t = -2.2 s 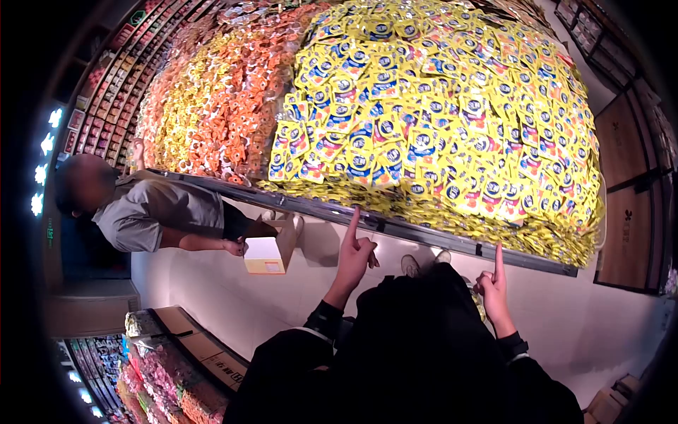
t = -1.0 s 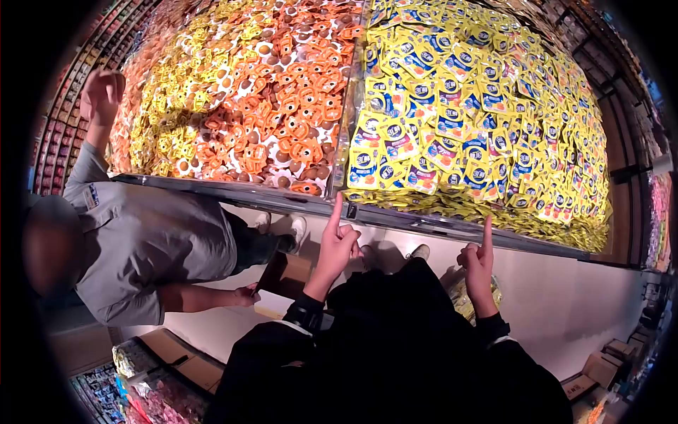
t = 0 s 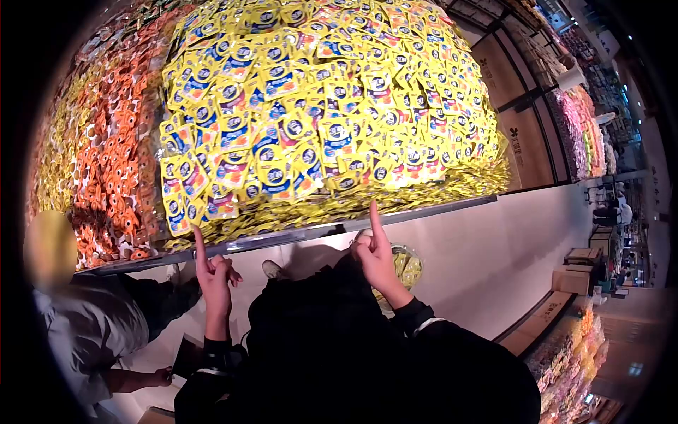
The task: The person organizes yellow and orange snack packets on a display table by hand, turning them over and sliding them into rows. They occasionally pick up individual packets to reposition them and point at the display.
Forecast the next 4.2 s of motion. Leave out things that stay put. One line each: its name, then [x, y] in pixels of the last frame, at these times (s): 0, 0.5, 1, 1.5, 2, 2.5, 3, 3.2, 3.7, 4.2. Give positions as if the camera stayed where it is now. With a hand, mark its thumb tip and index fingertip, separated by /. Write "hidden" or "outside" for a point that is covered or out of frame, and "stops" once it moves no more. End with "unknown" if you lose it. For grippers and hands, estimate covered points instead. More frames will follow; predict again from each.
yellow snack packet: hidden hidden hidden hidden hidden hidden [442, 140] [453, 197] [446, 201] [450, 205]
left hand: [223, 260]/[194, 227] [340, 227]/[300, 197] [435, 224]/[416, 186] [450, 226]/[422, 206] [445, 230]/[425, 205] [438, 224]/[435, 218] [432, 226]/[421, 214] [433, 216]/[424, 201] [423, 208]/[424, 196] [424, 207]/[421, 202]
right hand: [355, 243]/[373, 200] [440, 217]/[446, 179] [484, 213]/[495, 186] [506, 202]/[509, 177] [503, 208]/[507, 184] [474, 173]/[475, 164] [442, 150]/[448, 138] [462, 195]/[461, 183] [458, 205]/[458, 200] [462, 208]/[463, 204]

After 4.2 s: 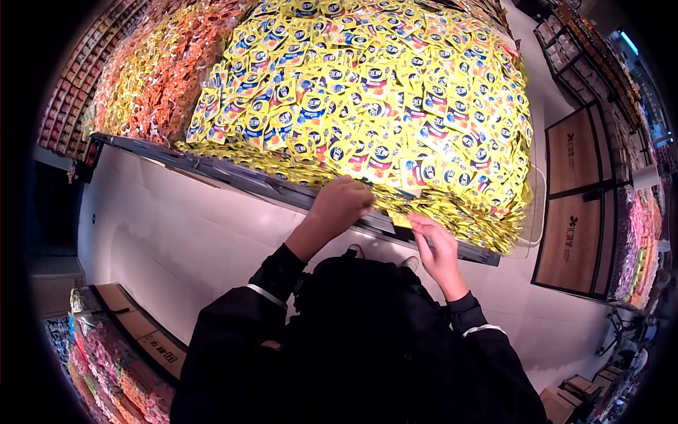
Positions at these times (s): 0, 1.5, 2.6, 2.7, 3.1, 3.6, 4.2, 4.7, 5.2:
yellow snack packet: [398, 217] [409, 204] [410, 205] [411, 206] [422, 205] [416, 203] [388, 203] [390, 203] [392, 213]
left hand: [370, 207]/[368, 200] [370, 202]/[366, 200] [369, 203]/[367, 199] [368, 202]/[367, 198] [367, 202]/[367, 196] [367, 202]/[367, 197] [366, 204]/[367, 205] [377, 209]/[374, 201] [387, 211]/[377, 208]
right hand: [413, 229]/[415, 224] [409, 211]/[418, 209] [413, 209]/[422, 206] [414, 210]/[425, 206] [414, 210]/[421, 197] [409, 206]/[418, 201] [401, 218]/[400, 207] [403, 217]/[400, 205] [394, 216]/[397, 206]

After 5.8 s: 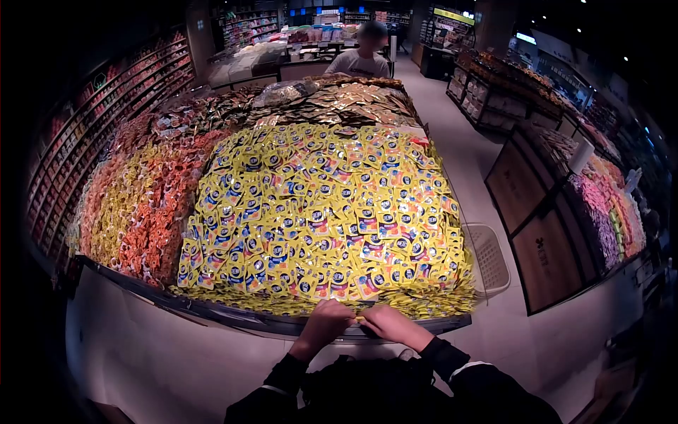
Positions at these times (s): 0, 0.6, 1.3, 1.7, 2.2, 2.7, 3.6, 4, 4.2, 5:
yellow snack packet: [358, 319] [357, 314] hidden hidden [357, 314] [370, 311] [395, 304] [384, 310] [380, 313] [366, 310]
right hand: [361, 321]/[365, 317] [363, 318]/[365, 315] [361, 310]/[355, 319] [367, 307]/[357, 320] [367, 319]/[366, 317] [364, 315]/[363, 304] [388, 311]/[389, 302] [380, 313]/[383, 304] [378, 315]/[379, 309] [369, 314]/[364, 305]

